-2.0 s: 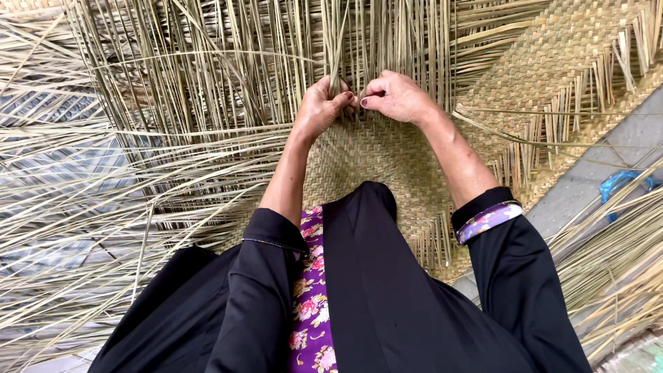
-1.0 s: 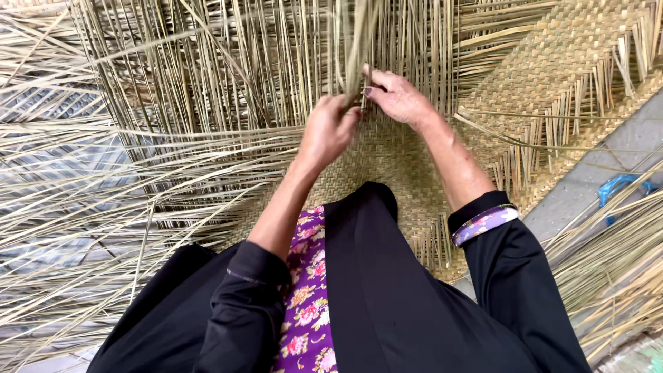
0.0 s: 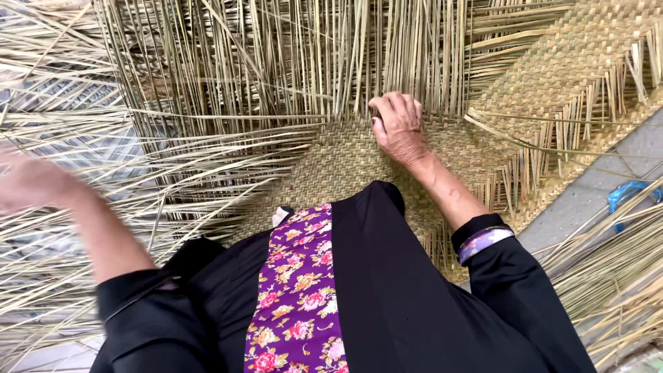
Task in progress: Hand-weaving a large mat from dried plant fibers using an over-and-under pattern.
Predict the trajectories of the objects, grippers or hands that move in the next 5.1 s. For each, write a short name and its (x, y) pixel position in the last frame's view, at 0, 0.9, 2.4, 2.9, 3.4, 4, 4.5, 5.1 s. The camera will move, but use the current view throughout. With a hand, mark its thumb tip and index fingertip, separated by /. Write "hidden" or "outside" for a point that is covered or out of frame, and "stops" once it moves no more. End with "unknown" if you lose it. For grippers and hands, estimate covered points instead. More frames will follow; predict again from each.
bunch of dried reed strands: (347, 62) (347, 62) (347, 62) (347, 62) (340, 35) (337, 38) (329, 39) (329, 43)
bunch of dried reed strands: (420, 52) (420, 52) (420, 52) (468, 26) (471, 19) (451, 26) (434, 34) (422, 36)
long pale reed strand: (228, 117) (236, 124) (241, 122) hidden hidden hidden hidden hidden
right hand: (377, 120)/(373, 109) (373, 145)/(372, 121) (458, 98)/(458, 93) (458, 97)/(460, 96) (461, 100)/(463, 100) (444, 98)/(447, 104) (446, 109)/(445, 107) (430, 100)/(435, 103)

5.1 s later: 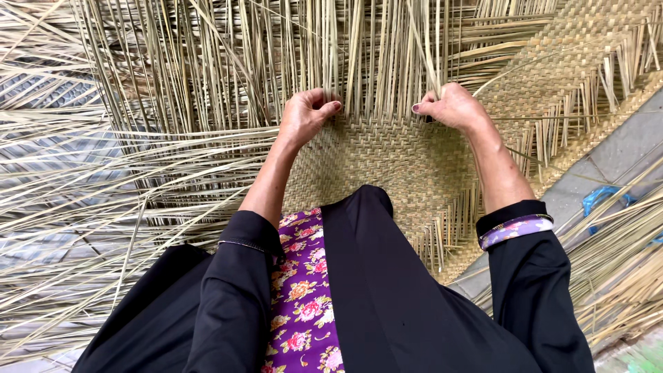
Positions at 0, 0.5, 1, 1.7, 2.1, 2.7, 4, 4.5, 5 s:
bunch of dried reed strands: (329, 52) (332, 54) (336, 51) (337, 51) (334, 53) (336, 52) (349, 54) (362, 52) (357, 53)
bunch of dried reed strands: (429, 52) (442, 49) (426, 51) (414, 52) (399, 50) (423, 50) (385, 52) (392, 50) (392, 53)
left hand: (336, 106)/(339, 102) (337, 116)/(341, 115) (345, 109)/(343, 115) (342, 114)/(336, 117) (346, 112)/(344, 115) (343, 102)/(342, 111) (359, 114)/(349, 120) (362, 109)/(364, 108) (371, 108)/(356, 116)
right hand: (420, 108)/(425, 112) (416, 108)/(429, 108) (423, 109)/(421, 110) (411, 114)/(409, 114) (399, 105)/(403, 106) (405, 112)/(409, 104) (386, 110)/(386, 115) (376, 106)/(378, 100) (381, 114)/(378, 104)

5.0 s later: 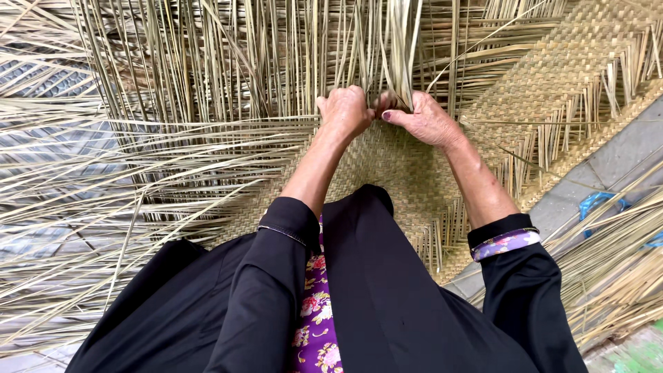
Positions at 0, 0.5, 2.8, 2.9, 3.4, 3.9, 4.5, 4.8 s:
bunch of dried reed strands: (363, 50) (364, 42) (377, 45) stops
bunch of dried reed strands: (400, 52) (412, 36) (439, 57) stops
long pale reed strand: hidden hidden (223, 58) (237, 58) (228, 109) (225, 116) (241, 98) (242, 105)
thin yellowish reed strand: hidden hidden hidden hidden hidden (512, 120) (494, 116) (484, 115)
left hand: (375, 106)/(360, 114) (369, 103)/(363, 101) (196, 71)/(168, 59) (313, 99)/(309, 67) (317, 112)/(319, 109) (322, 115)/(333, 110) (330, 113)/(333, 110) (337, 109)/(327, 108)
right hand: (386, 113)/(383, 103) (392, 83)/(393, 84) unknown

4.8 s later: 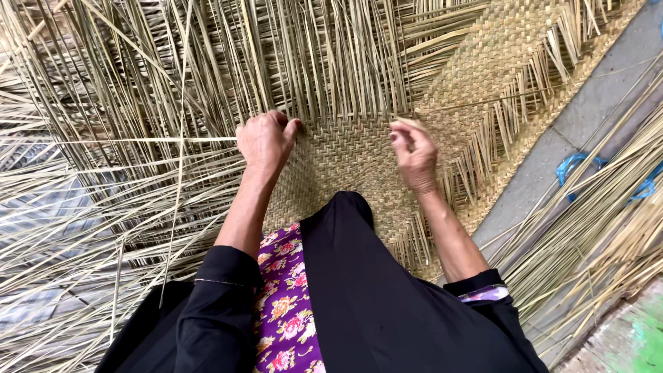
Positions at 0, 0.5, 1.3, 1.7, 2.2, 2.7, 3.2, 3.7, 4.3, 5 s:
bunch of dried reed strands: (295, 62) (295, 62) (295, 62) (295, 62) (295, 62) (287, 64) (282, 64) (289, 63) stops
bunch of dried reed strands: (375, 60) (375, 60) (375, 60) (375, 60) (375, 60) (410, 56) (408, 56) (388, 53) (371, 56) (377, 53)
long pale reed strand: (197, 139) (196, 158) stops
thin yellowish reed strand: (435, 102) (421, 102) (422, 57) (416, 50) (424, 47) hidden hidden hidden hidden hidden
left hand: (294, 124)/(284, 125) (291, 125)/(287, 131) (292, 132)/(292, 127) (292, 130)/(292, 125) (292, 134)/(297, 122) (293, 130)/(297, 124) (298, 123)/(295, 124) (299, 122)/(296, 121) (302, 124)/(300, 121) (307, 127)/(308, 125)
right hand: (405, 129)/(402, 127) (413, 92)/(411, 98) (416, 95)/(415, 96) (411, 102)/(409, 101) (419, 100)/(415, 101) (416, 106)/(414, 105) (417, 113)/(418, 112) (395, 105)/(400, 110) (398, 114)/(396, 115) (379, 104)/(387, 105)

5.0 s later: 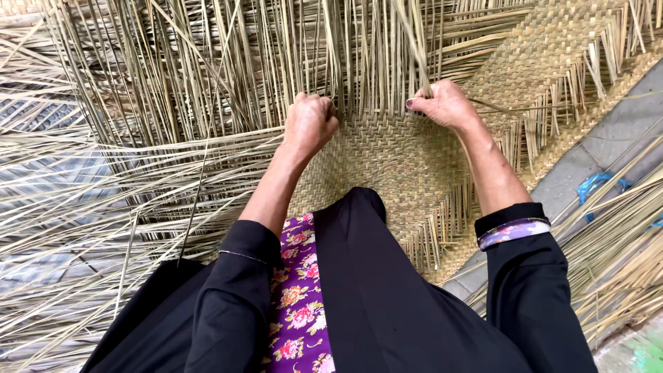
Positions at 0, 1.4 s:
left hand: (332, 119)/(334, 118) (349, 108)/(348, 112)

